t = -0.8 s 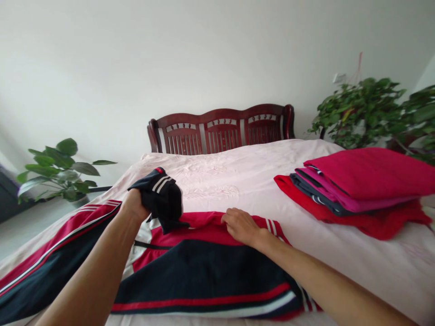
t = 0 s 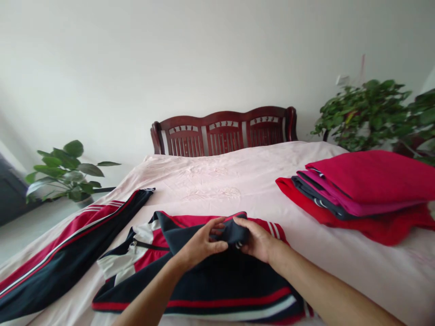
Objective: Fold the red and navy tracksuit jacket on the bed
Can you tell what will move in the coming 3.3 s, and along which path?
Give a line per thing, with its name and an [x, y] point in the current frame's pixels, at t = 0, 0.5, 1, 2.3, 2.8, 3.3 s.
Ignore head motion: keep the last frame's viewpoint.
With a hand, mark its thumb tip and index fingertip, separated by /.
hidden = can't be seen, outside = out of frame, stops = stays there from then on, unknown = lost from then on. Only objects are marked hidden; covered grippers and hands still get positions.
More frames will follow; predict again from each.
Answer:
red and navy tracksuit jacket: [204, 267] [215, 264] [219, 261] [219, 261] [220, 259] [231, 258]
left hand: [226, 240]/[224, 218] [186, 230]/[191, 226] unknown

